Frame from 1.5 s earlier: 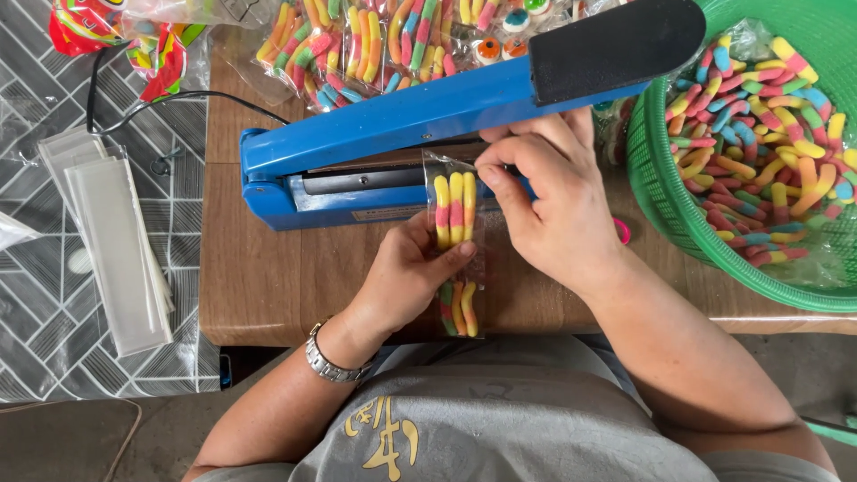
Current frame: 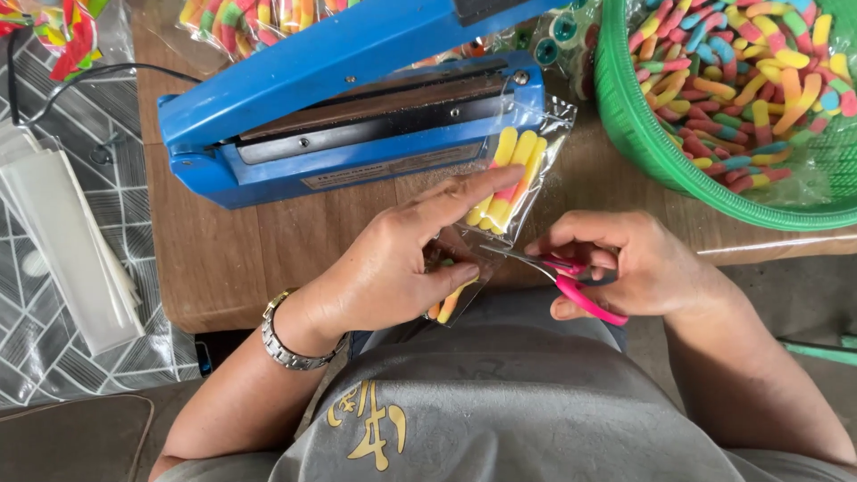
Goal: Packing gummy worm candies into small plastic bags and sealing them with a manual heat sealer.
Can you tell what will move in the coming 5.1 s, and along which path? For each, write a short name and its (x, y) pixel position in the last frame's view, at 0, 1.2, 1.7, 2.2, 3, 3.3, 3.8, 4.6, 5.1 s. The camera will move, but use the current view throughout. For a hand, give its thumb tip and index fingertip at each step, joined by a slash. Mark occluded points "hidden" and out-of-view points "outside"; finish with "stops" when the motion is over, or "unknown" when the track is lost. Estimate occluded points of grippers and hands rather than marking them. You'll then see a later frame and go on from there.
pink-handled scissors: (560, 274) (547, 285) (550, 192) (560, 187) (567, 188) stops
sealed packet of yellow-pink gummy worms: (513, 178) (517, 206) hidden hidden hidden hidden hidden hidden hidden
small clear plastic bag: hidden hidden hidden hidden (82, 262) outside (452, 160) (531, 237) (535, 202)
left hand: (474, 269)/(516, 172) (479, 286)/(524, 199) unknown
right hand: (557, 320)/(538, 258) (539, 308)/(531, 278) (589, 214)/(558, 192) (569, 218)/(564, 212) (536, 240)/(543, 234) (491, 253)/(477, 220) (577, 171)/(577, 179) (554, 198)/(559, 197) (790, 68)/(788, 52)

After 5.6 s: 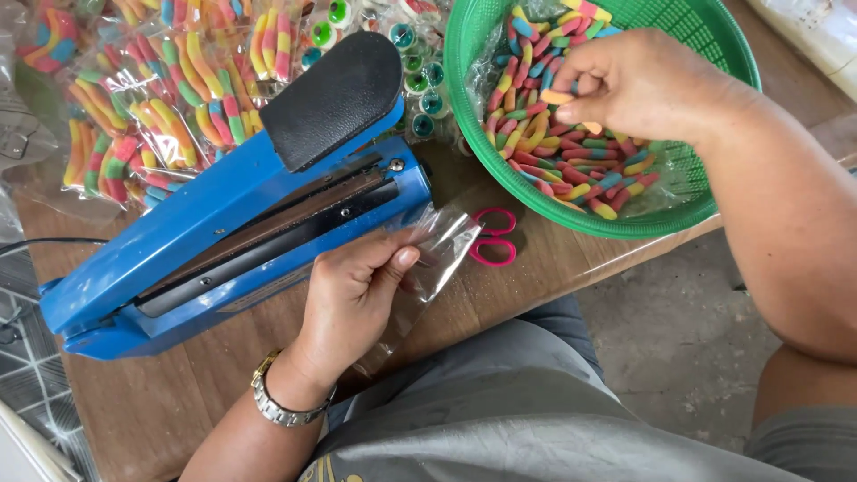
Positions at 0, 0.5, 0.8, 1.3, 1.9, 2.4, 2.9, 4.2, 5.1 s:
bunch of yellow, pink and orange gummy worms: (565, 104) (625, 127) (646, 116) (680, 99) (640, 110) (631, 64) (511, 190) (528, 214) (484, 218)
left hand: (413, 253)/(427, 236) (416, 255)/(429, 236) (417, 253)/(432, 234) (421, 260)/(433, 239) (420, 258)/(432, 236) (414, 256)/(430, 235) (414, 256)/(429, 231) (411, 272)/(395, 265) (409, 275)/(395, 244)
right hand: (560, 115)/(559, 101) (657, 142)/(641, 134) (636, 143)/(620, 123) (667, 80)/(663, 70) (620, 96)/(636, 85) (643, 67)/(650, 57) (555, 165)/(548, 166) (546, 216)/(547, 181) (514, 203)/(526, 171)

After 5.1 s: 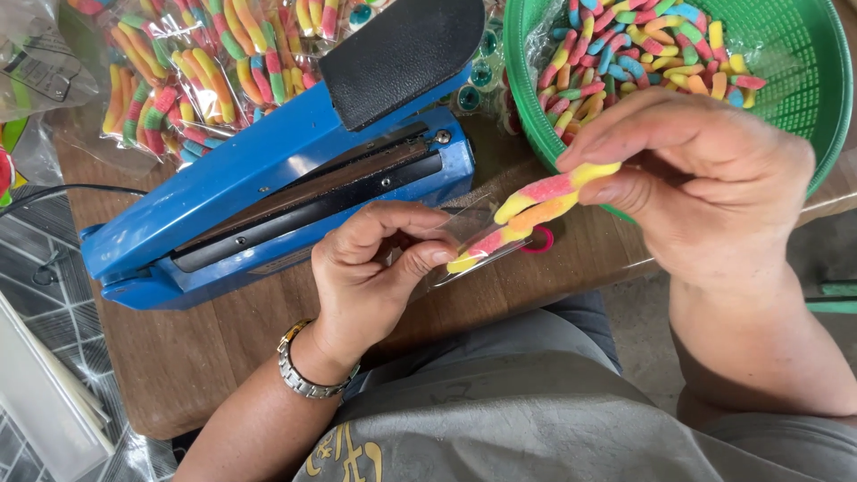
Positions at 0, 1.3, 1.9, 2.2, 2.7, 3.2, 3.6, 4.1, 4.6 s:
small clear plastic bag: (458, 254) (466, 241) (459, 239) (461, 280) (454, 238) (464, 241) (464, 239) (459, 242) (461, 250)
bunch of yellow, pink and orange gummy worms: (542, 201) (472, 229) (464, 231) (470, 256) (460, 228) (478, 223) (469, 226) (465, 229) (467, 238)
left hand: (452, 255)/(439, 221) (471, 255)/(446, 207) (466, 247)/(436, 191) (478, 283)/(446, 182) (474, 260)/(424, 178) (473, 270)/(467, 230) (476, 268)/(468, 218) (477, 273)/(472, 216) (483, 284)/(478, 202)
right hand: (579, 186)/(597, 153) (478, 217)/(485, 201) (477, 208)/(486, 195) (472, 223)/(482, 210) (454, 243)/(459, 193) (489, 202)/(491, 173) (484, 206)/(494, 187) (470, 238)/(479, 189) (475, 243)/(476, 194)

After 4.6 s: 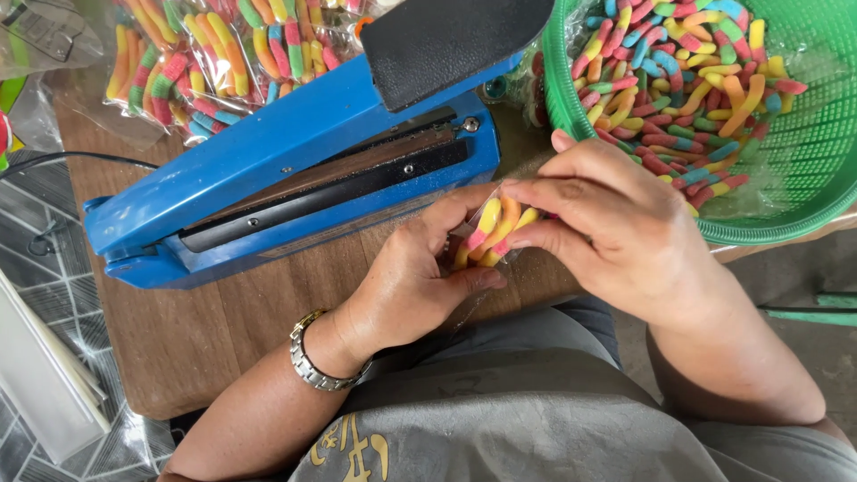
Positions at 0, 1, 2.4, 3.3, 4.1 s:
small clear plastic bag: (487, 244) (486, 237) (477, 231) (501, 223) (520, 207)
bunch of yellow, pink and orange gummy worms: (494, 232) (496, 224) (474, 236) (495, 229) (504, 236)
left hand: (505, 280)/(507, 194) (501, 260)/(505, 204) (499, 256)/(496, 220) (493, 263)/(503, 209) (496, 257)/(494, 247)
right hand: (504, 238)/(511, 185) (511, 234)/(515, 188) (493, 224)/(504, 224) (533, 211)/(552, 216) (639, 169)/outside

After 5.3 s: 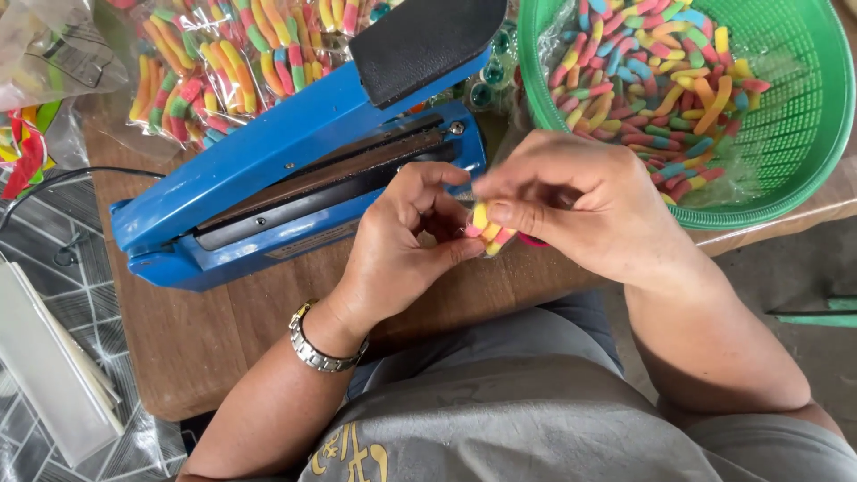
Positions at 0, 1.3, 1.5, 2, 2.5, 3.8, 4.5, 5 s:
blue heat sealer with lever arm: (311, 137) (311, 137) (311, 137) (306, 134) (329, 157) stops
small clear plastic bag: (490, 221) (481, 224) (420, 217) (349, 214) (358, 221) stops
bunch of yellow, pink and orange gummy worms: (489, 229) (475, 251) (422, 235) (353, 225) stops
left hand: (484, 246)/(462, 181) (490, 246)/(487, 251) (446, 254)/(451, 252) (368, 219)/(391, 232) (374, 216)/(396, 226) (387, 286)/(421, 242) (387, 288)/(418, 242) (388, 288)/(407, 273)
right hand: (487, 218)/(476, 187) (505, 169)/(516, 139) (513, 160)/(566, 82) (384, 59)/(401, 6) (385, 27)/outside (428, 51)/(416, 44) (429, 54)/(418, 56) (410, 52)/(405, 58)

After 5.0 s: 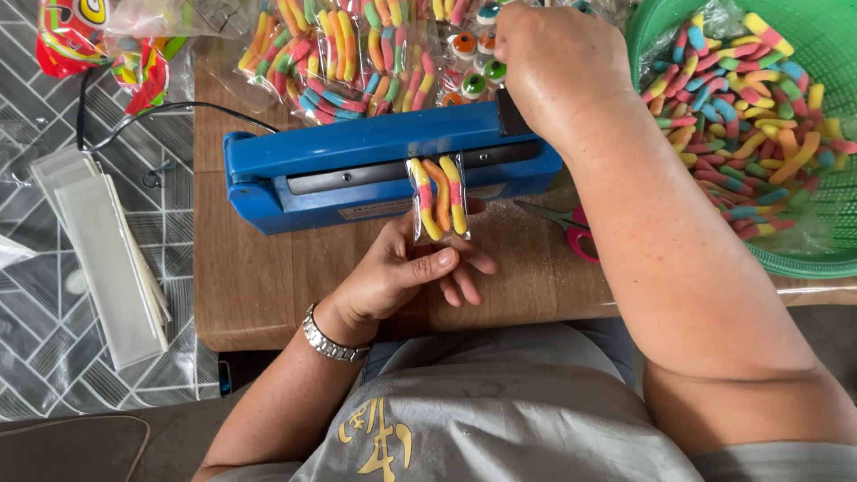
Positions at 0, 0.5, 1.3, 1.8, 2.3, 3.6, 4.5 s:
blue heat sealer with lever arm: (406, 139) (415, 118) (412, 107) (412, 107) (412, 107) (407, 136) (406, 140)
bunch of yellow, pink and orange gummy worms: (438, 197) (437, 197) (429, 195) (436, 197) (435, 197) (446, 217) (443, 216)
left hand: (455, 259)/(471, 250) (457, 261)/(483, 239) (454, 241)/(478, 246) (451, 240)/(472, 223) (449, 231)/(460, 226) (454, 233)/(468, 237) (453, 238)/(472, 226)
right hand: (513, 49)/(506, 54) (575, 21)/(586, 5) (429, 231)/(410, 146) (438, 203)/(440, 140) (449, 120)/(445, 114) (490, 41)/(512, 31) (495, 51)/(519, 71)

